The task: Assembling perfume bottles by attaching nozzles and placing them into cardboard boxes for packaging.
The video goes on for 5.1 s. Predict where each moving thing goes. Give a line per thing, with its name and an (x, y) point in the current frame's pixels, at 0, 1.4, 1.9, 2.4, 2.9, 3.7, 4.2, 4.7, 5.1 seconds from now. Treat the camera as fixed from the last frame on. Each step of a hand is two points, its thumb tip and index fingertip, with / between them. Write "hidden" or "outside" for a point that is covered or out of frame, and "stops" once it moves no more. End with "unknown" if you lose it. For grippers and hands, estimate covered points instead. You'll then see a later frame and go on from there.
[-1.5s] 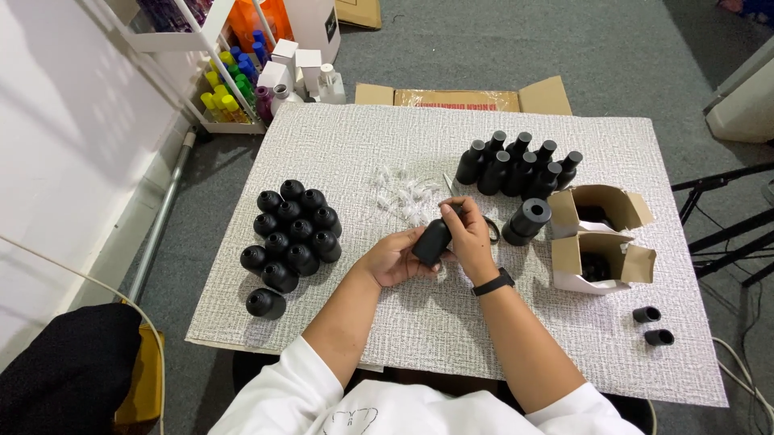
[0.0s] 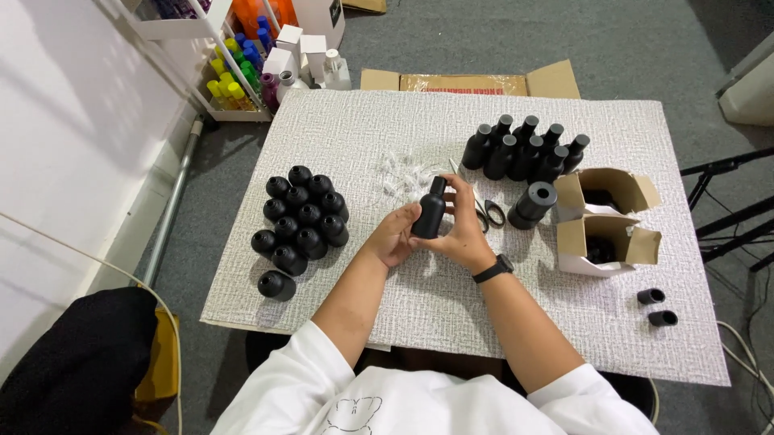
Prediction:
black bottle with cap: (431, 210) (464, 116) (467, 133) (461, 137) (465, 128) stops
clear spray nozzle with tube: hidden hidden hidden hidden hidden hidden hidden (416, 211) (405, 246)
left hand: (419, 202)/(424, 211) (416, 205)/(435, 198) (429, 214)/(447, 209) (440, 230)/(448, 233) (446, 246)/(451, 248) (441, 220)/(440, 219) (438, 227)/(446, 219) (411, 225)/(424, 227) (403, 248)/(398, 235)
right hand: (409, 239)/(441, 174) (472, 107)/(469, 93) (485, 113)/(478, 116) (471, 110)/(473, 112) (406, 180)/(402, 182) (394, 178)/(391, 181) (399, 173)/(389, 175) (417, 192)/(428, 190) (406, 249)/(419, 239)

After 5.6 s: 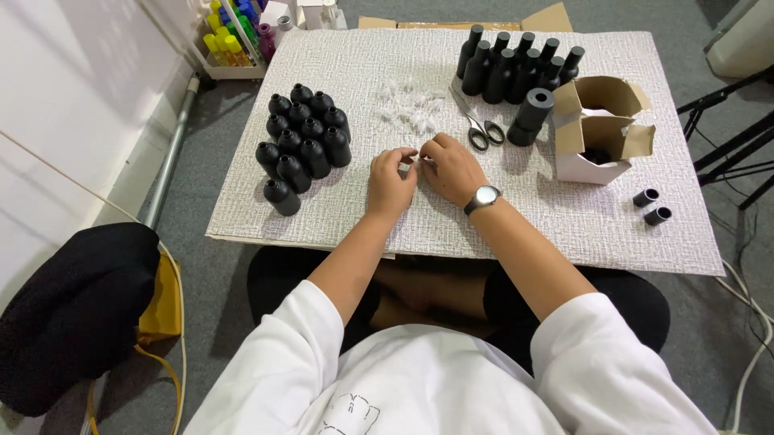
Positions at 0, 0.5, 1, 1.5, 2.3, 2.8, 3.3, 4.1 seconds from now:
clear spray nozzle with tube: (417, 160) (421, 175) (423, 196) (423, 196) (433, 123) (425, 115) (427, 117) (426, 108)
black-handled scissors: (474, 121) (474, 121) (477, 125) (477, 139) (459, 118) (437, 112) (442, 115) (445, 119)
left hand: (416, 168)/(415, 157) (404, 162)/(403, 151) (398, 158)/(390, 136) (405, 153)/(397, 151) (436, 86)/(435, 84) (422, 96)/(420, 96) stops
right hand: (425, 163)/(426, 157) (424, 183)/(427, 172) (485, 148)/(497, 142) (482, 157)/(492, 157) (450, 130)/(458, 126) (431, 130)/(436, 132) (430, 134)/(433, 132) (424, 136)/(435, 126)

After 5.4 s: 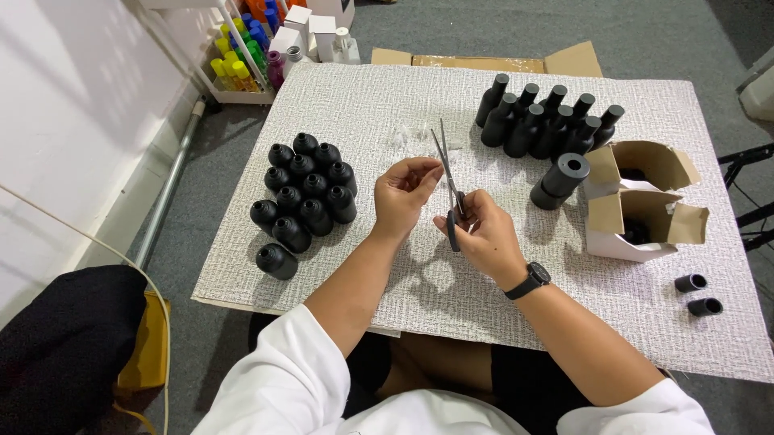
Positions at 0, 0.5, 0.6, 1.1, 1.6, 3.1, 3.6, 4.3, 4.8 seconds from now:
clear spray nozzle with tube: hidden hidden hidden hidden hidden (435, 179) (420, 238) (434, 234) (427, 240)
black-handled scissors: (452, 188) (452, 189) (452, 189) (452, 188) (452, 189) (494, 189) (495, 183) (499, 192) (499, 192)
left hand: (443, 173)/(438, 165) (442, 173)/(438, 167) (441, 173)/(438, 167) (442, 172)/(438, 168) (440, 170)/(438, 168) (431, 163)/(433, 157) (436, 162)/(435, 159) (316, 204)/(310, 198) (312, 270)/(260, 258)
right hand: (435, 220)/(457, 216) (435, 220)/(459, 218) (435, 220)/(459, 218) (437, 219)/(458, 218) (437, 219)/(459, 220) (504, 203)/(517, 211) (497, 195)/(510, 201) (434, 235)/(432, 225) (432, 239)/(431, 236)

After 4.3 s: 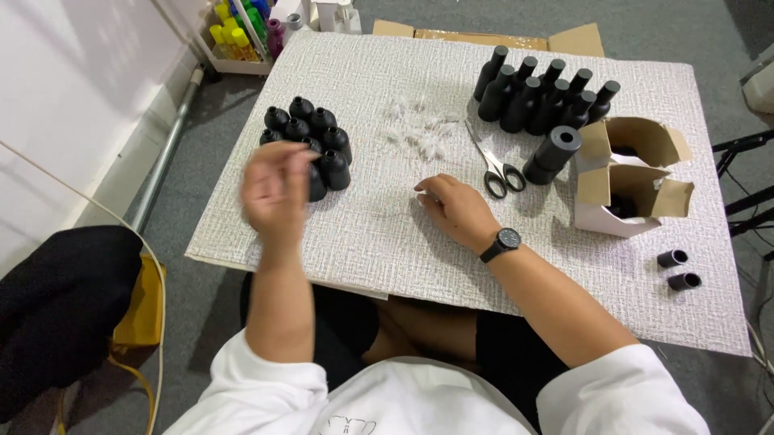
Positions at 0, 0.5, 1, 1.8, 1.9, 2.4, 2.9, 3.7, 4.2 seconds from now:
clear spray nozzle with tube: (422, 197) (415, 203) (432, 190) (501, 123) (500, 113) (509, 113) (505, 122) (467, 139) (455, 147)
black bottle without cap: (266, 220) (268, 223) (293, 212) (426, 124) (425, 128) (421, 139) (414, 141) (425, 154) (425, 158)
left hand: (304, 155)/(297, 148) (301, 230)/(250, 216) (323, 216)/(289, 199) (434, 129)/(431, 113) (432, 132)/(432, 118) (422, 133)/(426, 127) (412, 134)/(418, 129) (431, 149)/(434, 141) (432, 152)/(433, 148)
right hand: (422, 199)/(421, 189) (420, 204)/(419, 201) (424, 192)/(433, 182) (504, 125)/(505, 119) (506, 116)/(506, 109) (517, 120)/(516, 110) (512, 127)/(513, 119) (469, 148)/(470, 136) (460, 152)/(455, 144)

